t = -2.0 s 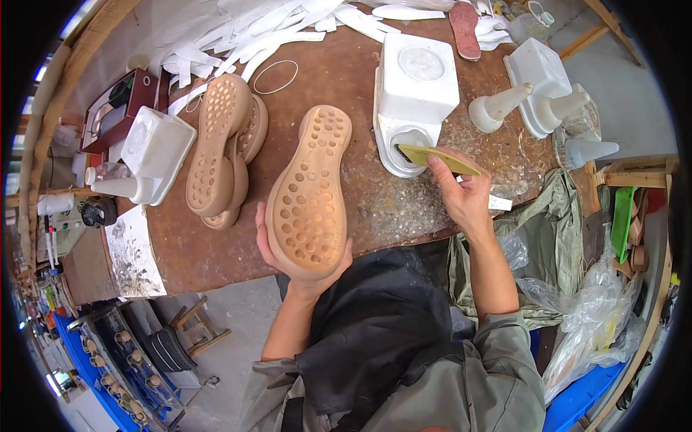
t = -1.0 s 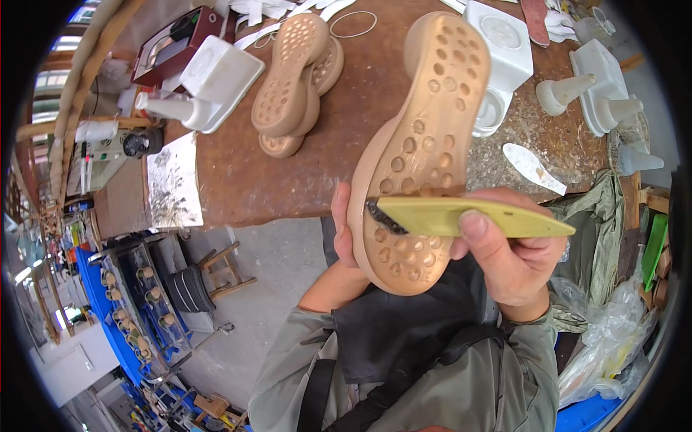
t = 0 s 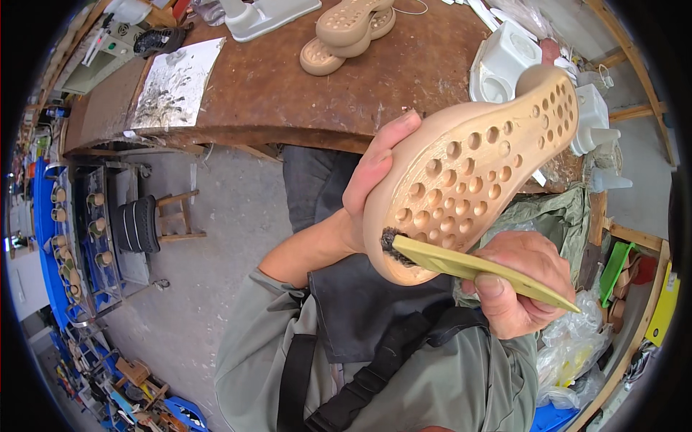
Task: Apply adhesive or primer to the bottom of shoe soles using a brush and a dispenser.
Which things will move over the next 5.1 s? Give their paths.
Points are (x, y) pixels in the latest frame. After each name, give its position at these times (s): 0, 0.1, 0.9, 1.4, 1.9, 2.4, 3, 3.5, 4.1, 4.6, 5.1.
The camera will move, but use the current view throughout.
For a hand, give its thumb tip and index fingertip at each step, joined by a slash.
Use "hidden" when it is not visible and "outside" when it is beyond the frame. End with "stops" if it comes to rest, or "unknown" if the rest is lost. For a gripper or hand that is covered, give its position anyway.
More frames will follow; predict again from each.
yellow-green glue brush: (476, 269) (475, 276) (490, 296) (518, 162) (487, 147) (487, 167) (487, 236) (497, 184) (547, 178) (544, 189) (553, 150)
tan dimpled shoe sole: (476, 171) (478, 181) (464, 230) (405, 164) (419, 174) (427, 187) (433, 176) (430, 185) (415, 166) (421, 192) (421, 170)
left hand: (423, 250)/(384, 155) (436, 257)/(389, 164) (421, 309)/(444, 172) (350, 132)/(420, 98) (325, 134)/(428, 99) (339, 121)/(448, 107) (356, 108)/(462, 105) (368, 111)/(451, 104) (375, 110)/(425, 98) (387, 182)/(443, 171) (381, 171)/(436, 182)
right hand: (469, 278)/(482, 251) (468, 286)/(482, 259) (495, 308)/(489, 285) (524, 166)/(518, 156) (483, 149)/(487, 131) (485, 171)/(491, 152) (474, 247)/(491, 221) (512, 192)/(516, 163) (571, 169)/(556, 160) (563, 164)/(551, 146) (569, 145)/(556, 132)

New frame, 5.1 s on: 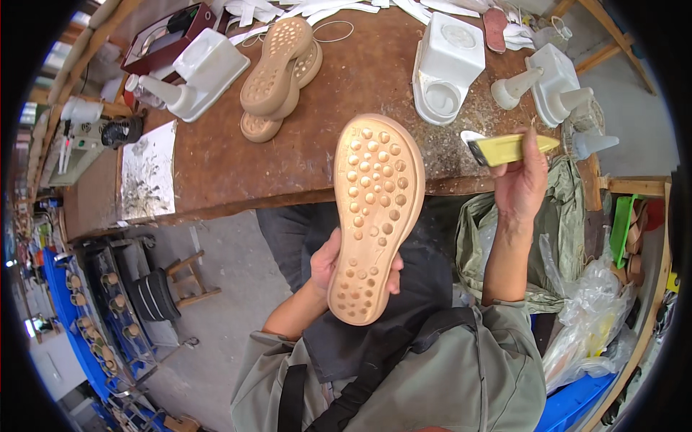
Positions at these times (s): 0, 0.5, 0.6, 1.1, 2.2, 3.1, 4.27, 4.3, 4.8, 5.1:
yellow-green glue brush: (512, 148) (490, 120) (483, 115) (462, 112) (444, 132) (441, 272) (417, 340) (416, 341) (416, 358) (426, 352)
tan dimpled shoe sole: (373, 216) (367, 183) (366, 172) (375, 151) (397, 155) (369, 193) (356, 234) (357, 235) (396, 259) (402, 272)
left hand: (334, 229)/(391, 223) (323, 205)/(382, 206) (326, 190)/(386, 186) (357, 152)/(387, 154) (369, 160)/(408, 160) (330, 224)/(391, 198) (306, 208)/(382, 195) (308, 207)/(384, 196) (365, 215)/(423, 226) (383, 227)/(427, 238)
right hand: (531, 136)/(512, 126) (497, 116)/(488, 104) (487, 112)/(480, 105) (458, 113)/(457, 107) (451, 131)/(444, 123) (440, 271)/(442, 258) (415, 347)/(418, 331) (415, 348)/(416, 332) (418, 366)/(411, 345) (421, 350)/(413, 341)

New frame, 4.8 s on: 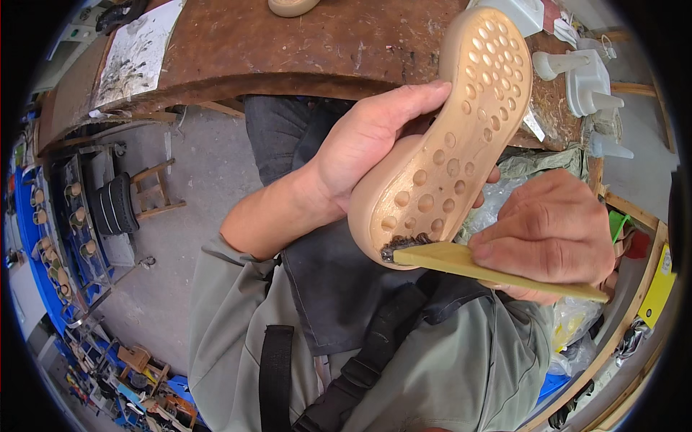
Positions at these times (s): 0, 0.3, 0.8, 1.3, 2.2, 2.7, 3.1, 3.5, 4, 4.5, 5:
yellow-green glue brush: (492, 269) (500, 265) (530, 239) (514, 168) (614, 163) (537, 161) (554, 166) (548, 157) (542, 158) (568, 172) (597, 192)
tan dimpled shoe sole: (454, 146) (456, 166) (442, 183) (440, 95) (394, 81) (405, 80) (425, 52) (450, 29) (463, 36) (445, 86) (504, 102)
left hand: (434, 80)/(493, 117) (451, 101)/(491, 134) (444, 133)/(466, 161) (406, 61)/(464, 90) (320, 93)/(408, 110) (307, 97)/(416, 116) (404, 120)/(399, 57) (412, 123)/(403, 45) (423, 129)/(413, 56) (376, 91)/(444, 132) (439, 86)/(516, 135)
right hand: (491, 282)/(488, 248) (492, 261)/(483, 248) (519, 244)/(505, 224) (526, 202)/(520, 173) (626, 155)/(622, 136) (502, 135)/(523, 87) (540, 137)/(550, 107) (521, 131)/(542, 92) (513, 129)/(533, 93) (508, 184)/(575, 89) (534, 187)/(612, 121)

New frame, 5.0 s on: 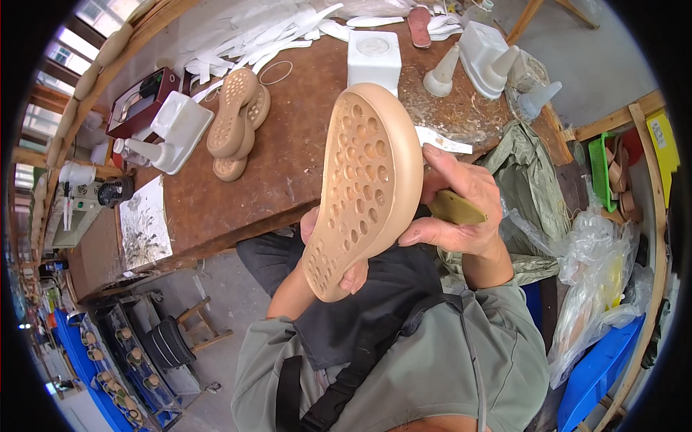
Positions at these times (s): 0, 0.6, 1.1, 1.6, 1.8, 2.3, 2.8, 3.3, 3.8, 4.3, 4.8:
yellow-green glue brush: (456, 207) (488, 148) (477, 163) (452, 156) (437, 159) (427, 169) (431, 178) (435, 210) (466, 189) (460, 185) (458, 175)
tan dimpled shoe sole: (362, 189) (389, 127) (406, 93) (358, 78) (337, 87) (338, 109) (327, 196) (325, 213) (335, 174) (337, 152) (326, 128)
left hand: (319, 208)/(373, 213) (356, 133)/(404, 116) (392, 96)/(403, 80) (397, 119)/(372, 91) (382, 130)/(353, 101) (373, 165)/(348, 125) (283, 239)/(340, 182) (271, 245)/(331, 196) (331, 243)/(326, 195) (335, 238)/(322, 183) (334, 215)/(314, 160)
right hand: (398, 244)/(425, 141) (454, 147)/(468, 108) (463, 189)/(441, 139) (445, 201)/(414, 150) (424, 203)/(399, 154) (412, 212)/(395, 173) (389, 212)/(378, 144) (381, 241)/(374, 165) (409, 195)/(425, 118) (406, 198)/(417, 127) (411, 184)/(421, 121)

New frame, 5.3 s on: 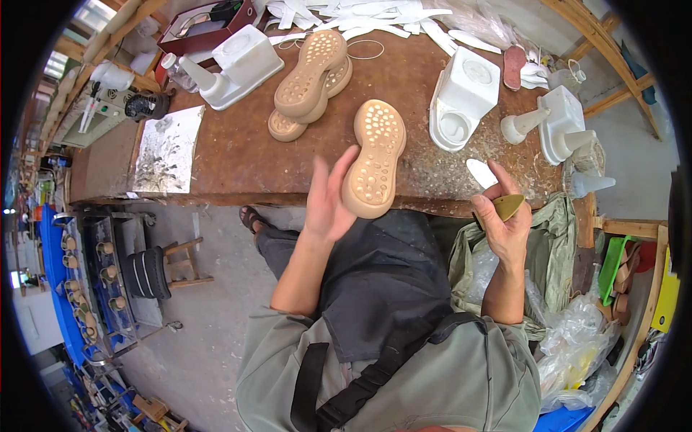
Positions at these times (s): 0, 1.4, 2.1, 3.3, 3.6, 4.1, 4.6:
yellow-green glue brush: (502, 208) (536, 224) (495, 215) (541, 186) (538, 186) (505, 226) (478, 221)
tan dimpled shoe sole: (375, 158) (421, 198) (382, 169) (420, 193) (416, 194) (338, 230) (329, 245)
left hand: (321, 163)/(362, 150) (265, 269)/(296, 187) (251, 169)/(285, 111) (339, 248)/(329, 137) (344, 253)/(327, 138) (303, 137)/(373, 137) (356, 165)/(422, 162)
right hand: (473, 198)/(490, 163) (512, 222)/(532, 154) (473, 243)/(481, 155) (529, 222)/(507, 152) (523, 221)/(502, 152) (483, 257)/(482, 173) (448, 237)/(452, 179)

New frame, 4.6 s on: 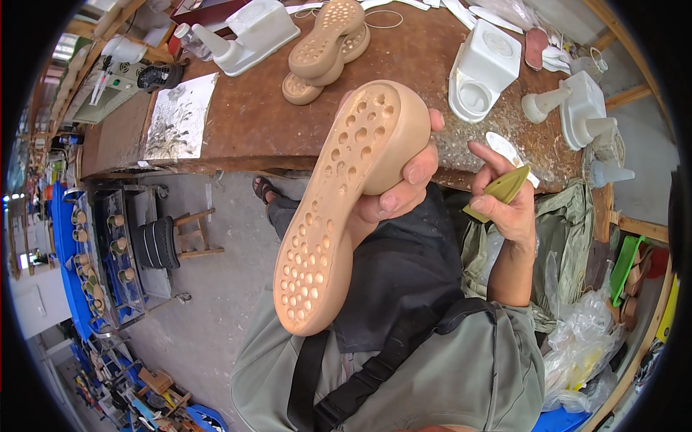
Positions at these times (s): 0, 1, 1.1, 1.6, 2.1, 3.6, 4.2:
yellow-green glue brush: (498, 191) (485, 242) (459, 249) (457, 222) (509, 182) (533, 151) (462, 127)
tan dimpled shoe sole: (341, 200) (383, 209) (376, 207) (369, 203) (379, 189) outside outside
left hand: (372, 114)/(442, 116) (384, 87)/(485, 114) (386, 87)/(478, 119) (403, 104)/(468, 121) (377, 88)/(433, 91) outside (324, 36)/(322, 35)
right hand: (466, 205)/(473, 145) (440, 249)/(458, 172) (431, 247)/(442, 177) (438, 226)/(461, 138) (472, 174)/(501, 109) (537, 132)/(530, 120) (449, 112)/(441, 107)

